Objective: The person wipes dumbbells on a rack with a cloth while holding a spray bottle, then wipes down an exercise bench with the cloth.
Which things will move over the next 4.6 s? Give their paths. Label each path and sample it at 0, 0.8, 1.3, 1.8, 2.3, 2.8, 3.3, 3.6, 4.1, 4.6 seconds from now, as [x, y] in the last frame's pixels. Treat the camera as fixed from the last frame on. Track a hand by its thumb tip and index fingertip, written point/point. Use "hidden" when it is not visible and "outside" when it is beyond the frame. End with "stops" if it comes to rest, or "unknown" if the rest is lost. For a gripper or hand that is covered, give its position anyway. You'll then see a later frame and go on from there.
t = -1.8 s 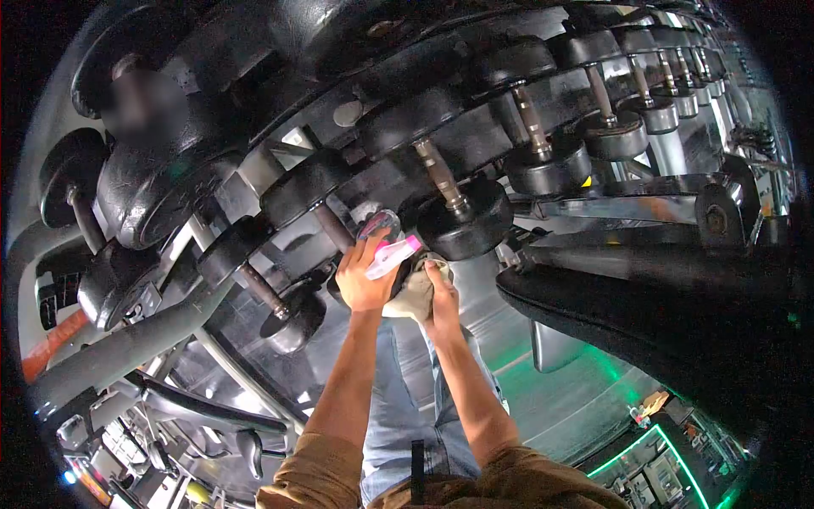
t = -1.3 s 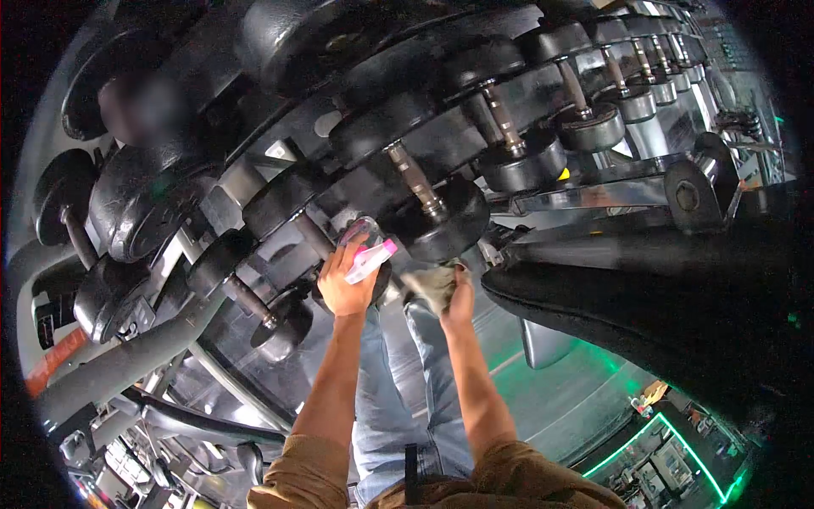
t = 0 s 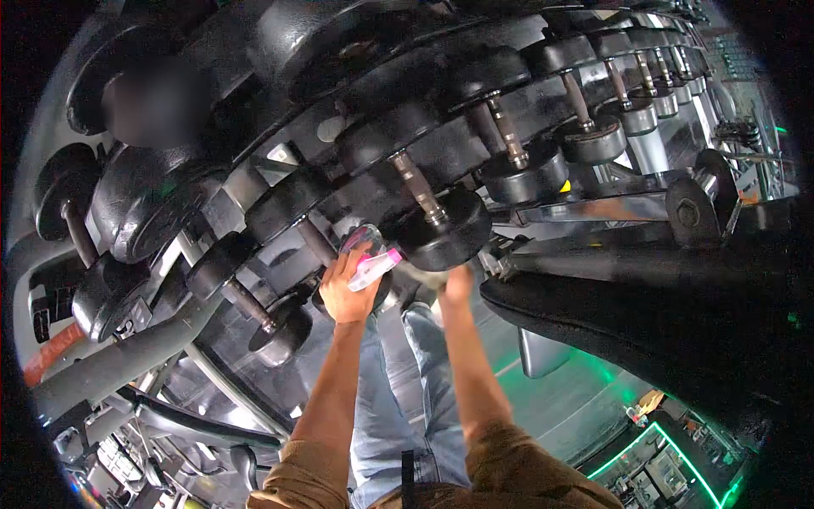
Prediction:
clear spray bottle with pink nozzle: [368, 255] [354, 246] [372, 215] [384, 221] [356, 249] [359, 247] stops
beige cleaning cloth: [431, 276] [464, 237] [450, 222] [447, 221] [441, 203] [436, 224] [425, 220] [440, 205] [424, 214] [414, 216]
left hand: [381, 266]/[368, 245] [371, 237]/[370, 206] [386, 204]/[375, 191] [399, 216]/[388, 211] [383, 255]/[369, 232] [375, 246]/[361, 229] stops
right hand: [455, 254]/[453, 242] [479, 218]/[481, 192] [462, 199]/[466, 177] [456, 197]/[461, 179] [448, 169]/[457, 142] [430, 208]/[428, 188] [415, 204]/[413, 190] [427, 173]/[438, 160] [407, 199]/[410, 173] [411, 214]/[415, 195]

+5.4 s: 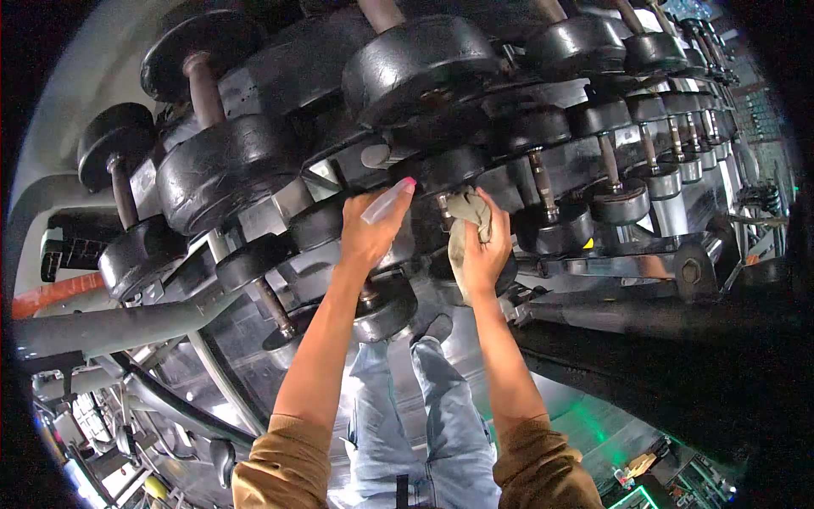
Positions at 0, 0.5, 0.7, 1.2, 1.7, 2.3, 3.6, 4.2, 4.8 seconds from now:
clear spray bottle with pink nozzle: [389, 221] [370, 226] [372, 225] [372, 224] [373, 225] [373, 225] [365, 230] stops
beige cleaning cloth: [464, 230] [470, 222] [465, 206] [461, 185] [444, 172] [474, 197] [398, 197] [444, 220] [398, 224]
left hand: [409, 191]/[400, 207] [378, 202]/[373, 205] [377, 207]/[369, 197] [375, 204]/[368, 196] [376, 203]/[370, 189] [377, 203]/[372, 191] [364, 199]/[360, 196] [368, 199]/[361, 200] [373, 199]/[362, 202]
right hand: [470, 219]/[481, 193] [475, 218]/[486, 192] [471, 191]/[481, 162] [468, 165]/[477, 146] [440, 180]/[445, 148] [490, 163]/[486, 165] [406, 209]/[391, 185] [477, 208]/[486, 199] [419, 209]/[413, 207]

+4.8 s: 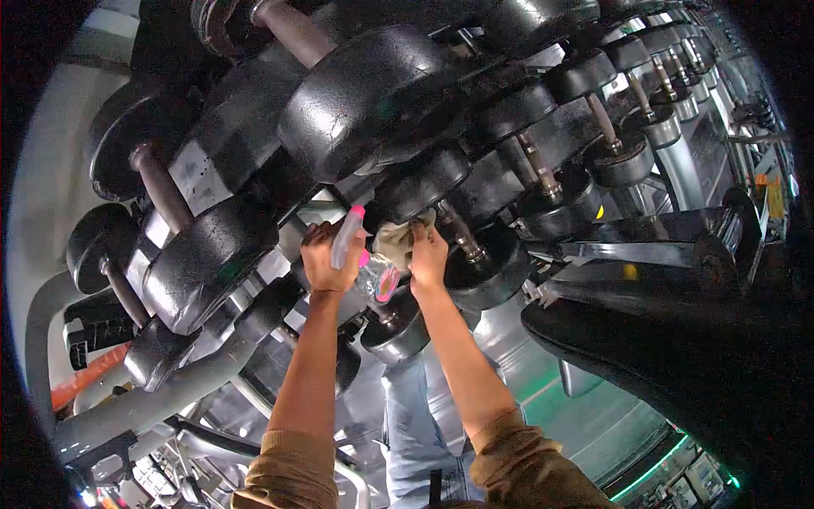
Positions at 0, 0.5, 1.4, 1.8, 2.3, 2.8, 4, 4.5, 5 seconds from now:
clear spray bottle with pink nozzle: [370, 266] [370, 265] [369, 265] [370, 266] [369, 263] [402, 363] outside hidden hidden
beige cleaning cloth: [398, 242] [429, 224] [452, 219] [447, 221] [448, 297] [505, 376] outside hidden hidden
left hand: [363, 232]/[354, 236] [362, 233]/[353, 232] [364, 233]/[356, 233] [363, 231]/[354, 237] [364, 233]/[363, 230] [418, 353]/[416, 327] unknown
right hand: [415, 222]/[408, 220] [456, 202]/[450, 194] [468, 184]/[462, 187] [459, 195]/[458, 198] [460, 283]/[453, 270] [521, 376]/[518, 341] unknown

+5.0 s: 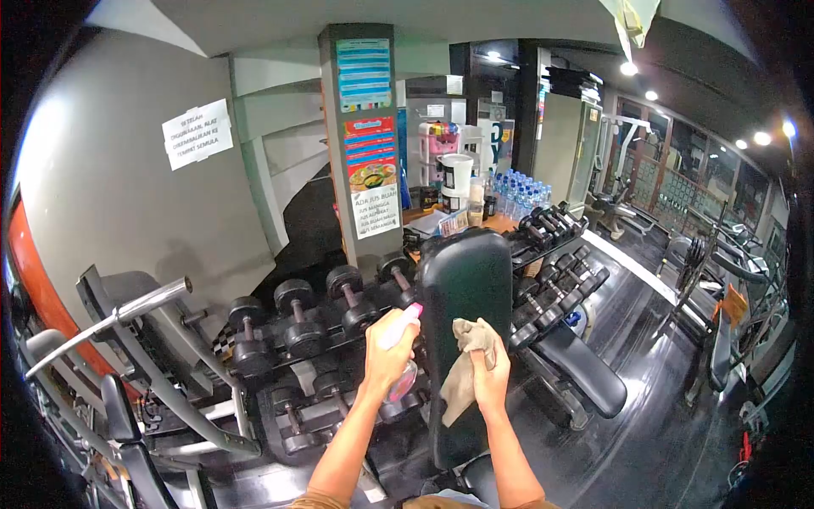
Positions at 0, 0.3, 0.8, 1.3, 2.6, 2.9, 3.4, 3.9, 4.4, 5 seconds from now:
clear spray bottle with pink nozzle: [401, 363] [409, 332] [402, 319] [398, 310] [384, 323] [382, 323] [381, 326] [396, 317] [414, 309] [413, 294]
beige cleaning cloth: [466, 364] [471, 323] [451, 267] [456, 281] [452, 261] [413, 285] [440, 261] [462, 258] [470, 245] [460, 243]
left hand: [415, 324]/[419, 325] [424, 291]/[423, 291] [414, 286]/[411, 287] [409, 283]/[412, 284] [388, 293]/[388, 294] [384, 291]/[384, 295] [391, 296]/[391, 300] [411, 285]/[410, 289] [431, 273]/[437, 272] [428, 255]/[433, 269]
right hand: [472, 345]/[480, 323] [472, 311]/[485, 287] [452, 275]/[452, 246] [456, 285]/[447, 261] [438, 246]/[430, 231] [420, 292]/[405, 280] [437, 261]/[423, 241] [457, 254]/[443, 234] [460, 239]/[453, 225] [462, 251]/[454, 229]

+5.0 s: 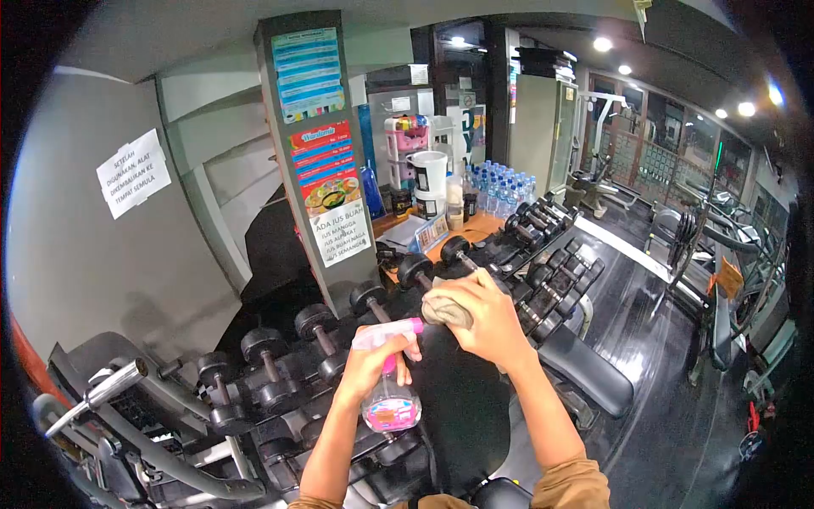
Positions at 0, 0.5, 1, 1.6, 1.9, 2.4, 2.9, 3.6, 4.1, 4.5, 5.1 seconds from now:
clear spray bottle with pink nozzle: [390, 391] [386, 385] [389, 388] [401, 394] [417, 398] [423, 396] [430, 399] [433, 398] [474, 390] [457, 402] [430, 409]
beige cleaning cloth: [448, 312] [440, 318] [440, 323] [467, 300] [505, 302] [480, 296] [513, 319] [496, 291] [515, 341] [510, 311] [510, 301]
left hand: [405, 336]/[414, 350] [397, 337]/[409, 351] [394, 338]/[406, 352] [405, 342]/[411, 355] [408, 351]/[419, 360] [411, 355]/[421, 367] [415, 356]/[424, 368] [421, 352]/[424, 363] [496, 332]/[490, 349] [467, 347]/[465, 350] [424, 361]/[430, 357]
right hand: [451, 319]/[437, 294] [444, 324]/[429, 300] [447, 333]/[429, 309] [470, 306]/[460, 281] [499, 285]/[500, 260] [478, 303]/[477, 274] [515, 296]/[517, 275] [491, 304]/[500, 279] [510, 350]/[517, 329] [505, 316]/[512, 293] [504, 307]/[510, 282]

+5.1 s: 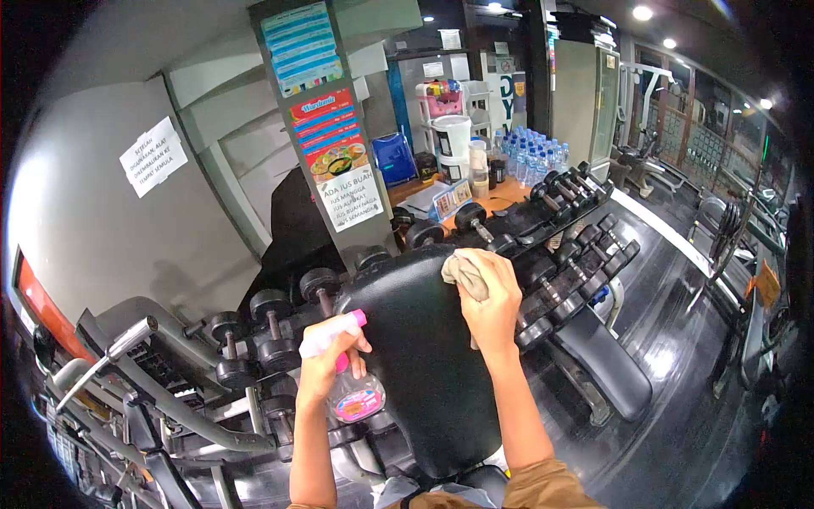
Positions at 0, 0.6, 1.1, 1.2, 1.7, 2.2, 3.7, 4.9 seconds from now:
clear spray bottle with pink nozzle: [352, 383] [352, 379] [349, 380] [350, 381] [348, 383] [328, 392] [311, 405] [285, 387]
beige cleaning cloth: [466, 277] [458, 281] [454, 314] [459, 288] [446, 309] [424, 328] [344, 347] [319, 342]
left hand: [352, 332]/[364, 329] [347, 335]/[360, 348] [346, 337]/[359, 351] [347, 338]/[359, 349] [348, 341]/[361, 348] [324, 347]/[337, 358] [315, 370]/[322, 371] [296, 365]/[300, 368]
right hand: [461, 284]/[463, 255] [453, 283]/[457, 257] [452, 315]/[453, 294] [454, 291]/[458, 267] [443, 308]/[441, 285] [432, 331]/[417, 311] [353, 349]/[333, 331] [323, 337]/[313, 323]

